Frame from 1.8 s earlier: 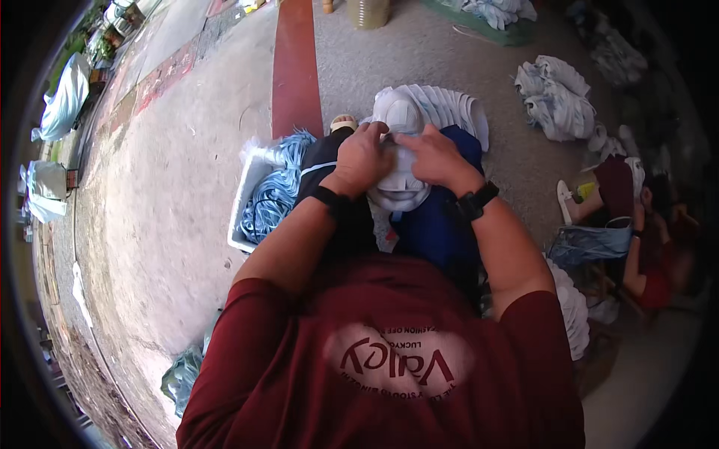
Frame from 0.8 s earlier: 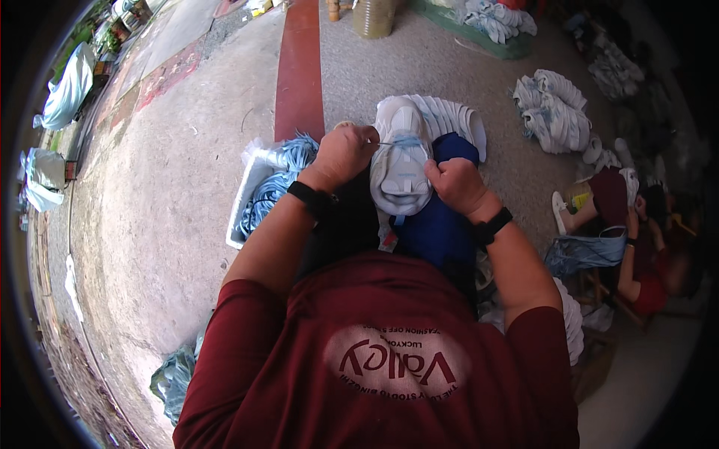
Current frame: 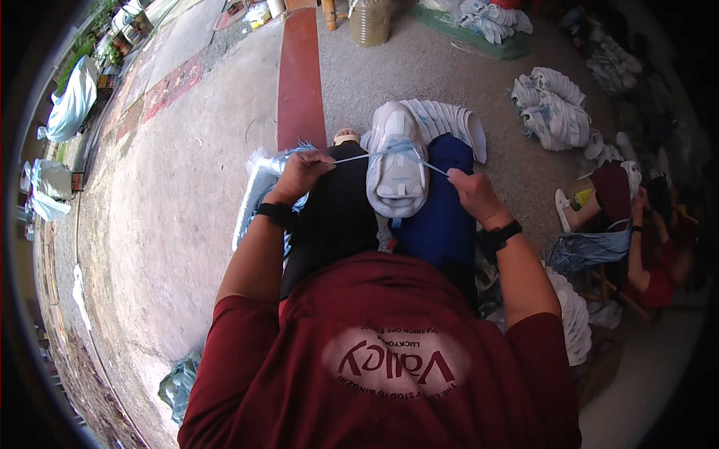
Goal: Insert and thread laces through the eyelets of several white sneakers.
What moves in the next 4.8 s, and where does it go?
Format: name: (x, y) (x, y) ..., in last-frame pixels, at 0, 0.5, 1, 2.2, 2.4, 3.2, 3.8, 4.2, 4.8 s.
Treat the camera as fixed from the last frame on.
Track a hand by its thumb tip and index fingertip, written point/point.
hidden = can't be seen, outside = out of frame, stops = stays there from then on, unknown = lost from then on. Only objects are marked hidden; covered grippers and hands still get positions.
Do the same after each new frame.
left hand: (330, 166)/(332, 167) (225, 266)/(224, 267) (235, 270)/(231, 276) (371, 158)/(366, 162) (373, 158)/(367, 161) (375, 160)/(370, 162) (377, 152)/(376, 157) (383, 147)/(380, 152) (386, 155)/(378, 156)
right hand: (449, 181)/(446, 174) (548, 268)/(545, 270) (538, 295)/(537, 300) (422, 144)/(425, 150) (415, 146)/(423, 151) (420, 158)/(422, 161) (418, 154)/(420, 155) (398, 158)/(396, 155) (397, 152)/(394, 152)

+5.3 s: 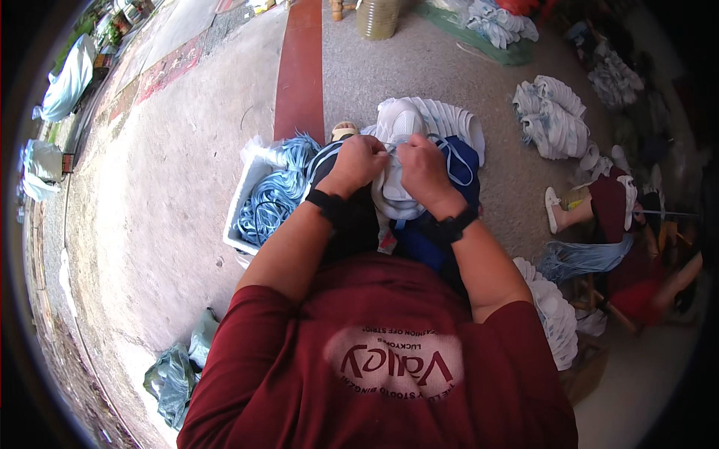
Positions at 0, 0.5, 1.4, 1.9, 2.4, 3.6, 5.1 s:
light blue shoelace: (395, 145) (433, 150) (402, 149) stops
left hand: (383, 154)/(381, 152) (409, 155)/(405, 155) (360, 152)/(354, 152) (383, 136)/(378, 134) (387, 136)/(389, 145) (390, 146)/(389, 152) (383, 149)/(380, 158)
right hand: (407, 157)/(403, 157) (441, 192)/(437, 200) (430, 154)/(434, 152) (433, 152)/(433, 149) (418, 160)/(420, 159) (425, 150)/(425, 157) (425, 155)/(427, 154)

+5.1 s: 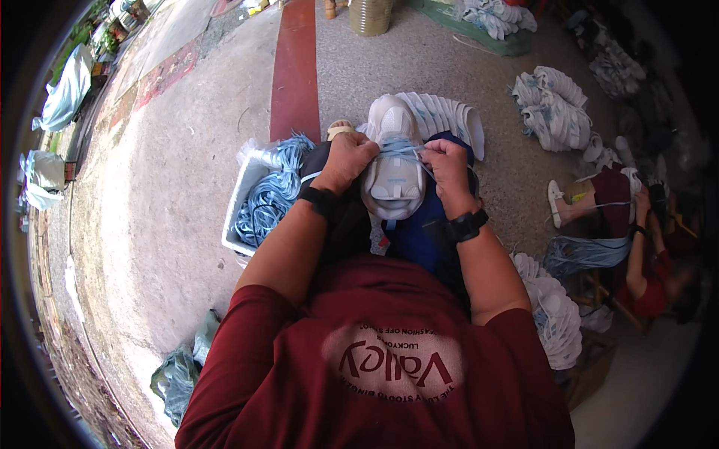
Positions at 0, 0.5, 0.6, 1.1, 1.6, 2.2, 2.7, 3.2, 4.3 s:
left hand: (375, 147)/(372, 157) (376, 146)/(374, 154) (375, 145)/(371, 154) (377, 142)/(372, 148) (377, 146)/(364, 150) (335, 162)/(327, 164) (383, 145)/(383, 142) (373, 166)/(376, 159) (365, 164)/(369, 153)
right hand: (419, 153)/(420, 151) (423, 142)/(425, 148) (423, 137)/(426, 145) (422, 137)/(424, 145) (426, 155)/(430, 154) (473, 188)/(473, 181) (416, 165)/(418, 153) (413, 151)/(414, 152) (421, 145)/(423, 147)

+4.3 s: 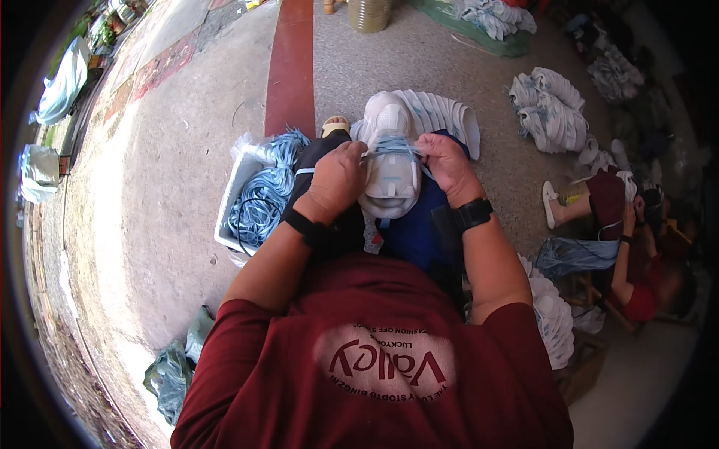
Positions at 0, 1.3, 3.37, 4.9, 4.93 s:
left hand: (360, 161)/(364, 151) (327, 164)/(323, 161) (290, 174)/(289, 175) (343, 177)/(341, 177) (350, 172)/(347, 173)
right hand: (417, 144)/(418, 145) (410, 157)/(417, 148) (465, 182)/(464, 180) (416, 164)/(426, 169) (416, 158)/(424, 164)

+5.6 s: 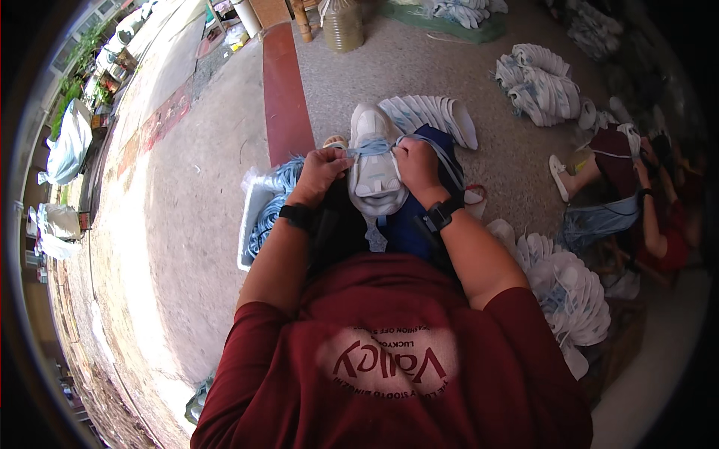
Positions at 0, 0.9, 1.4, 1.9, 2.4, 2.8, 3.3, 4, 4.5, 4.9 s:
left hand: (352, 160)/(351, 163) (355, 157)/(354, 160) (358, 150)/(359, 157) (362, 157)/(356, 159) (357, 164)/(356, 161) (384, 161)/(386, 154) (362, 163)/(361, 163) (367, 159)/(365, 160) (366, 164)/(365, 163) (374, 160)/(373, 160)
right hand: (392, 150)/(401, 152) (395, 157)/(393, 159) (375, 155)/(371, 153) (377, 158)/(369, 154) (391, 152)/(395, 155) (393, 157)/(391, 151) (402, 145)/(405, 146) stops

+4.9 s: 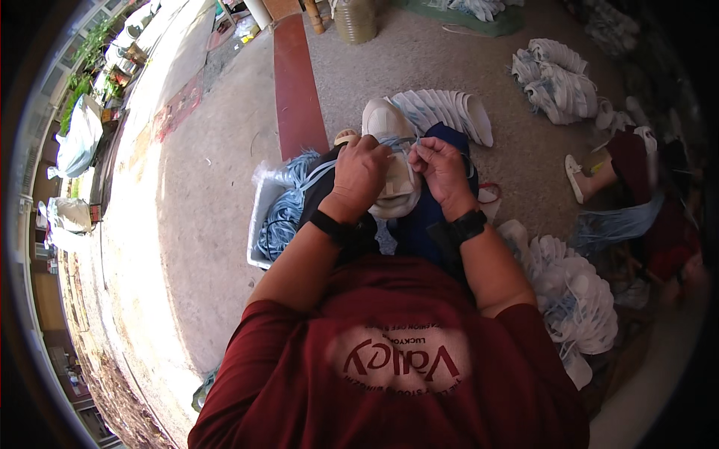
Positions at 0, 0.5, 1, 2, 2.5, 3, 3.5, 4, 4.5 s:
light blue shoelace: (394, 145) (372, 152) (378, 150) (384, 147) (389, 146) (380, 150) (378, 149) (384, 152) (387, 149)
left hand: (386, 159)/(385, 159) (413, 150)/(415, 145) (414, 219)/(413, 214) (378, 167)/(375, 161) (383, 158)/(380, 158) (368, 132)/(371, 139) (361, 136)/(360, 140) (205, 204)/(204, 210) (336, 162)/(331, 157)
right hand: (419, 145)/(417, 143) (419, 141)/(417, 140) (408, 157)/(413, 157) (399, 160)/(397, 159) (399, 162)/(399, 159) (388, 163)/(387, 155) (388, 165)/(386, 161) (571, 174)/(571, 179) (430, 155)/(432, 150)

